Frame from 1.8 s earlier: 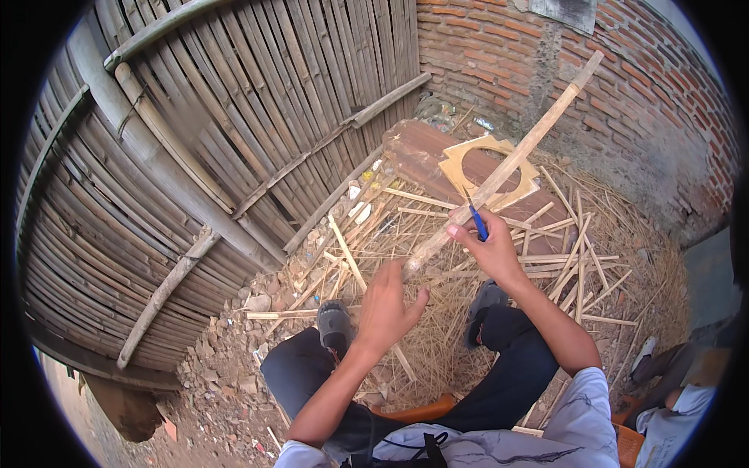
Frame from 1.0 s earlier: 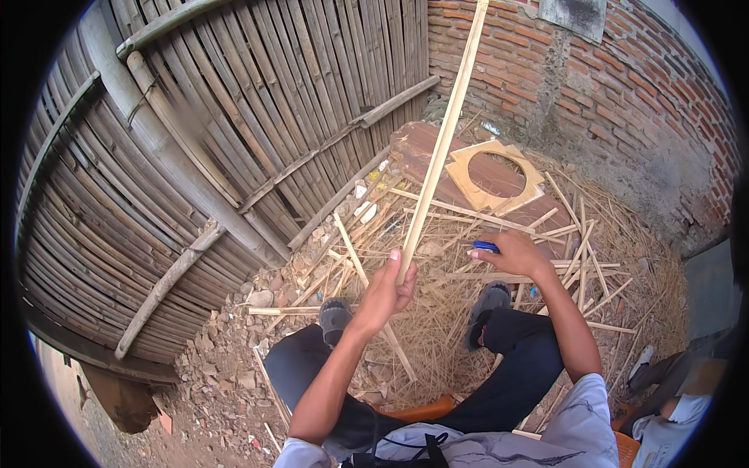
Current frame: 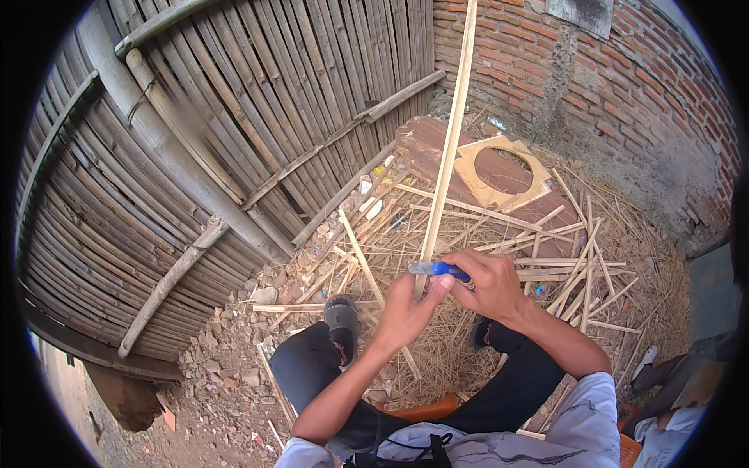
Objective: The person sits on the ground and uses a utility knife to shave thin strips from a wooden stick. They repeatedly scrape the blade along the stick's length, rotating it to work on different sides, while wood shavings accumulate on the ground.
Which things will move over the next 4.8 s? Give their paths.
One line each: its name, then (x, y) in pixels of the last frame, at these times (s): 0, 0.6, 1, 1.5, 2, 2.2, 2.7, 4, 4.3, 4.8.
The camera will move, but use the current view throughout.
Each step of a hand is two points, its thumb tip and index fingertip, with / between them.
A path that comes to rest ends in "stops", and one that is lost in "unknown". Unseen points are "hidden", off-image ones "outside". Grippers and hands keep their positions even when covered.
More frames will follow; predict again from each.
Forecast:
long flat bamboo stick: (452, 138) (451, 136) (460, 136) (470, 131) (483, 122) (486, 119) (501, 141) (474, 206) (466, 234) (445, 244)
blue utility knife: (444, 269) (440, 268) (442, 263) (447, 255) (451, 249) (453, 245) (499, 205) (524, 185) (542, 180) (568, 177)
left hand: (450, 279)/(437, 280) (440, 269)/(429, 290) (435, 264)/(427, 278) (433, 264)/(424, 270) (427, 261)/(419, 267) (427, 259)/(419, 268) (429, 267)/(420, 279) (366, 346)/(352, 350) (352, 365)/(339, 368) (319, 382)/(309, 386)
right hand: (442, 280)/(447, 262) (439, 278)/(442, 261) (441, 272)/(444, 256) (442, 265)/(449, 251) (442, 258)/(452, 244) (447, 250)/(458, 235) (486, 208)/(496, 200) (511, 182)/(518, 180) (532, 174)/(536, 175) (566, 161)/(565, 169)

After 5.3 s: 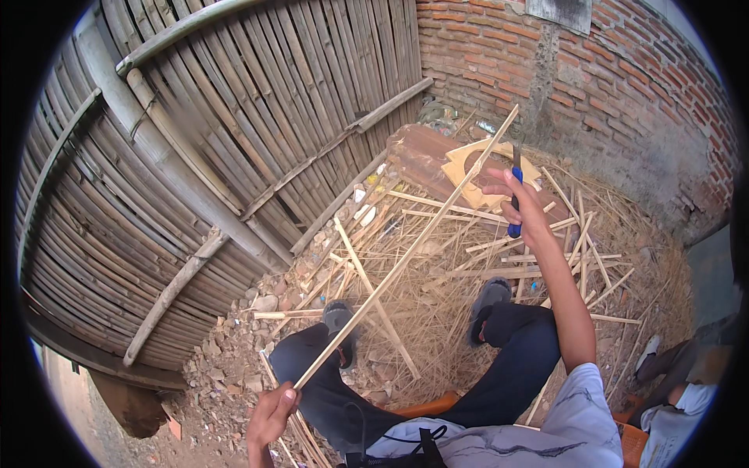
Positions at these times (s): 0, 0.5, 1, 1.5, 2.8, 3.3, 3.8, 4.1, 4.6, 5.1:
long flat bamboo stick: (419, 242) (423, 259) (383, 294) (398, 297) (397, 296) (405, 324) (391, 306) (387, 306) (388, 306) (372, 317)
blue utility knife: (516, 193) (515, 198) (476, 225) (456, 243) (424, 275) (508, 194) (427, 281) (420, 283) (421, 271) (483, 201)
left hand: (290, 387)/(293, 406) (285, 400)/(287, 407) (353, 330)/(327, 300) (380, 303)/(392, 323) (383, 310)/(393, 333) (390, 331)/(396, 355) (384, 321)/(385, 331) (384, 319)/(381, 330) (383, 317)/(383, 328) (366, 324)/(370, 341)
right hand: (507, 172)/(492, 177) (491, 186)/(490, 184) (446, 226)/(445, 221) (430, 264)/(425, 249) (421, 286)/(429, 264) (498, 189)/(502, 186) (422, 291)/(429, 272) (414, 295)/(421, 276) (415, 283)/(424, 265) (471, 205)/(478, 199)

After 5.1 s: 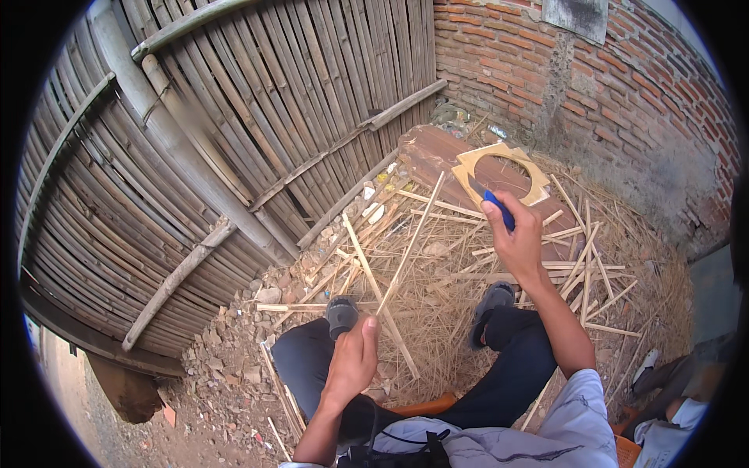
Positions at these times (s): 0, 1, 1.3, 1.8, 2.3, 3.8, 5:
long flat bamboo stick: (378, 314) (393, 323) (390, 309) (388, 296) (390, 295) (403, 322) (394, 282)
blue utility knife: (494, 204) (509, 184) (466, 230) (420, 276) (422, 272) (494, 194) (485, 212)
left hand: (372, 320)/(375, 337) (390, 327)/(385, 335) (384, 316)/(386, 330) (388, 303)/(383, 314) (390, 302)/(384, 312) (392, 328)/(394, 349) (386, 279)/(408, 298)
right hand: (482, 206)/(489, 201) (493, 182)/(499, 183) (457, 235)/(463, 226) (414, 288)/(424, 273) (416, 283)/(424, 265) (490, 191)/(495, 190) (479, 213)/(479, 210)

